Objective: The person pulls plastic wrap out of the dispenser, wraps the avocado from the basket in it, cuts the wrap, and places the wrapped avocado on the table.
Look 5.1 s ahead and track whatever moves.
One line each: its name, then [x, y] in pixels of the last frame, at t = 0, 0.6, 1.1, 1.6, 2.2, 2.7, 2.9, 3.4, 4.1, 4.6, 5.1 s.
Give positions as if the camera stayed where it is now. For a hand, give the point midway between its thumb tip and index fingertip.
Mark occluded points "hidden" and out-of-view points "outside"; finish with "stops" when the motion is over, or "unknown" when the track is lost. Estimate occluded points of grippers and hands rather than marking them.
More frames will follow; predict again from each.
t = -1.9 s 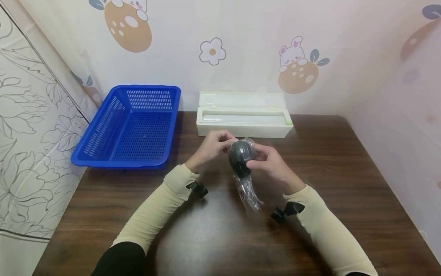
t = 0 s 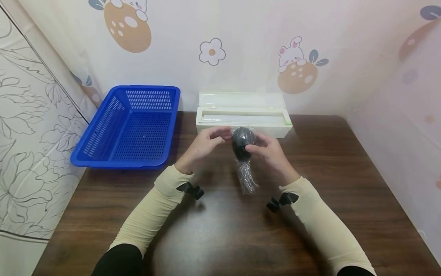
dark green avocado: [243, 144] [244, 139] [243, 140] [239, 142] [235, 138] [237, 138] [237, 138] [235, 136] [235, 134] [235, 135] [231, 132]
sheet of clear plastic wrap: [245, 162] [245, 157] [243, 158] [241, 161] [236, 154] [235, 154] [236, 155] [238, 152] stops
left hand: [235, 134] [247, 137] [247, 135] [244, 137] [242, 134] [244, 134] [244, 134] [242, 131] [242, 127] [244, 127] [241, 124]
right hand: [252, 140] [255, 136] [252, 136] [251, 135] [247, 131] [246, 132] [250, 128] [247, 130] [249, 133] stops

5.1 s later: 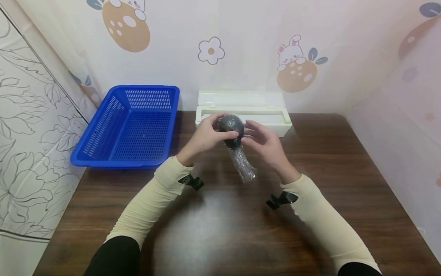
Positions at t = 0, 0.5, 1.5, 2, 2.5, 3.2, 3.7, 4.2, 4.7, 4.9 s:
dark green avocado: [231, 131] [222, 123] [226, 130] [229, 135] [233, 140] [234, 142] [237, 141] [239, 144] stops
sheet of clear plastic wrap: [236, 149] [229, 138] [234, 141] [236, 143] [238, 144] [238, 143] stops
left hand: [241, 123] [232, 111] [233, 119] [239, 126] [243, 131] [243, 134] [247, 133] [254, 138] [250, 130] [250, 130]
right hand: [251, 131] [243, 154] [257, 148] [259, 143] [260, 139] [256, 135] [258, 133] [251, 136] stops

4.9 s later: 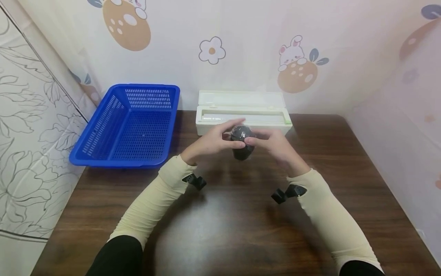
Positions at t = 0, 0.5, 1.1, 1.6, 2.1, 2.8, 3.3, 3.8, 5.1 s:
dark green avocado: [242, 143] [241, 143] [240, 138] [242, 133] [242, 134] [244, 136] [240, 137] [236, 140] [232, 129]
sheet of clear plastic wrap: [242, 143] [241, 143] [240, 138] [242, 133] [242, 134] [244, 136] [240, 137] [236, 140] [232, 129]
left hand: [251, 130] [251, 134] [249, 134] [246, 128] [248, 131] [249, 133] [243, 128] [243, 134] [238, 123]

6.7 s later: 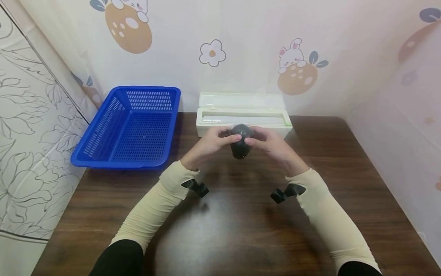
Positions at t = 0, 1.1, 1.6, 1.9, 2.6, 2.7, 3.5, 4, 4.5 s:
dark green avocado: [240, 141] [243, 142] [244, 140] [245, 141] [243, 137] [243, 137] [247, 134] [245, 137] [242, 140]
sheet of clear plastic wrap: [240, 141] [243, 142] [244, 140] [245, 141] [243, 137] [243, 137] [247, 134] [245, 137] [242, 140]
left hand: [248, 134] [246, 137] [249, 140] [248, 141] [247, 138] [246, 138] [243, 137] [242, 128] [245, 132]
right hand: [250, 134] [253, 135] [255, 133] [255, 132] [254, 129] [254, 128] [259, 127] [258, 129] [252, 132]

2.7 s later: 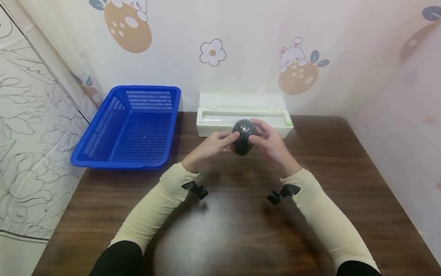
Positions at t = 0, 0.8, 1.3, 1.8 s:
left hand: [246, 138] [244, 137] [242, 128] [246, 132]

